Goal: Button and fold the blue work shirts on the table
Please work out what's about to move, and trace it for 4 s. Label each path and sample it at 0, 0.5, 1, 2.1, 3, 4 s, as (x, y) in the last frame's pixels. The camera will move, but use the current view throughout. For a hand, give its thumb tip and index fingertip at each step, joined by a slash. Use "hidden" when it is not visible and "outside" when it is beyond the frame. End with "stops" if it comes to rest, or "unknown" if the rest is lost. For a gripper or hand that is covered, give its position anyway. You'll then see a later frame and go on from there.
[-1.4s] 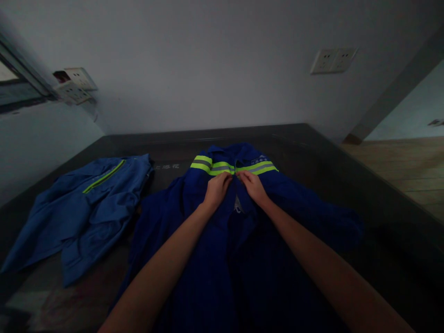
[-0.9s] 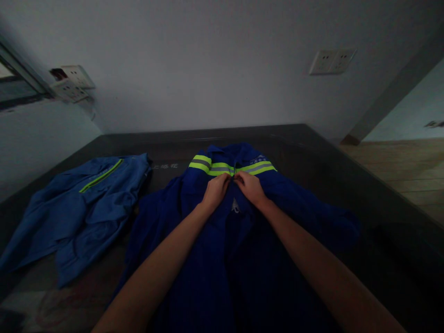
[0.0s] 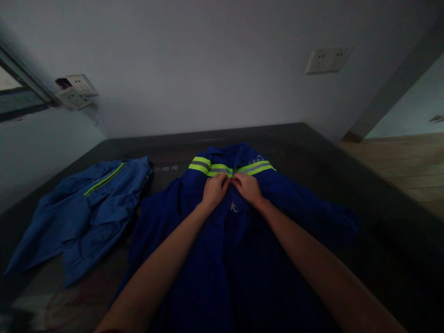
dark blue work shirt with reflective stripes: (234, 225) (234, 224) (234, 224) (233, 224) (231, 225) (230, 237)
left hand: (229, 180)/(228, 183) (227, 179)/(228, 181) (228, 179)/(228, 181) (226, 177)/(226, 180) (223, 179)/(224, 182) (218, 192)/(222, 188)
right hand: (231, 180)/(232, 183) (231, 177)/(233, 180) (232, 177)/(234, 178) (233, 178)/(234, 179) (233, 180)/(228, 181) (224, 208)/(231, 200)

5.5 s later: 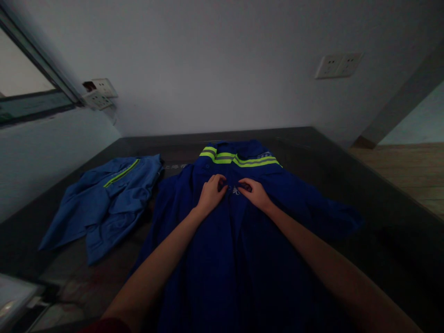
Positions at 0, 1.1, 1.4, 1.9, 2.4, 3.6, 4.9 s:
left hand: (226, 186)/(227, 181) (232, 187)/(232, 187) stops

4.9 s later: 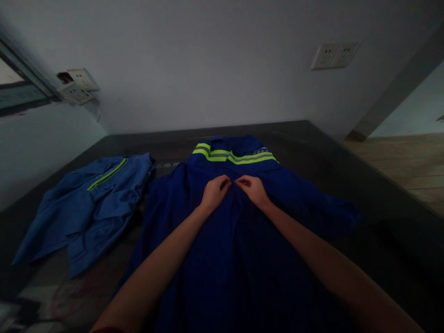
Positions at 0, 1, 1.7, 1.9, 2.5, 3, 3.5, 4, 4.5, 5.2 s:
left hand: (230, 184)/(231, 186) (231, 180)/(234, 186) (231, 182)/(232, 188) (231, 183)/(232, 188) (235, 184)/(234, 187) (234, 187)/(232, 188) (232, 186)/(230, 189) (230, 181)/(230, 183) (230, 180)/(229, 181) (228, 184)/(228, 172)

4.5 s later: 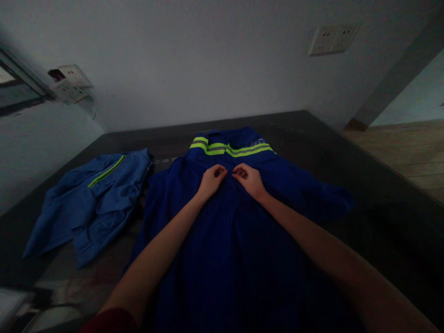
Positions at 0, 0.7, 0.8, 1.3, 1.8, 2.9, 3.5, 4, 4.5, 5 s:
dark blue work shirt with reflective stripes: (232, 203) (229, 203) (229, 203) (229, 208) (236, 209) (235, 213) (235, 210) (234, 213) stops
left hand: (226, 172)/(226, 173) (225, 176)/(224, 164) (225, 176)/(225, 165) (222, 179)/(224, 169) (213, 197)/(218, 189) (229, 218)/(229, 217) stops
right hand: (233, 176)/(232, 173) (234, 174)/(230, 174) (235, 183)/(231, 184) (298, 231)/(308, 233) (333, 217)/(340, 206) (245, 215)/(241, 207) (243, 218)/(245, 214) (239, 217)/(239, 214) (247, 210)/(247, 212) (242, 216)/(237, 211)

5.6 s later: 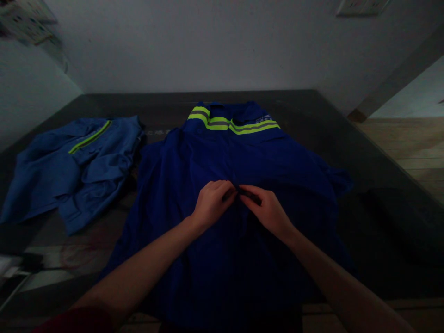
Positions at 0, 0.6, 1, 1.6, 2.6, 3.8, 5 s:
left hand: (233, 193)/(233, 194) (234, 191)/(233, 191) (232, 189)/(232, 189) (234, 188)/(233, 189) (235, 190)/(235, 190) (236, 186)/(227, 200) (235, 188)/(225, 198)
right hand: (241, 196)/(235, 187) (247, 190)/(241, 188) (232, 198)/(236, 187) (245, 191)/(242, 184) (242, 186)/(241, 185) (239, 192)/(236, 194) (238, 192)/(237, 196)

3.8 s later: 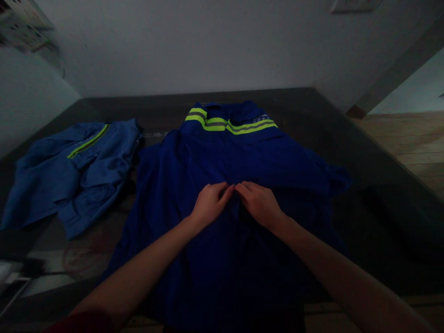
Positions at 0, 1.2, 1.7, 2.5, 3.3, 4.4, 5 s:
left hand: (234, 187)/(225, 200) (233, 188)/(223, 199) (230, 186)/(223, 196) (232, 182)/(223, 196) (233, 187)/(231, 192) (234, 193)/(232, 199) (236, 195)/(236, 196)

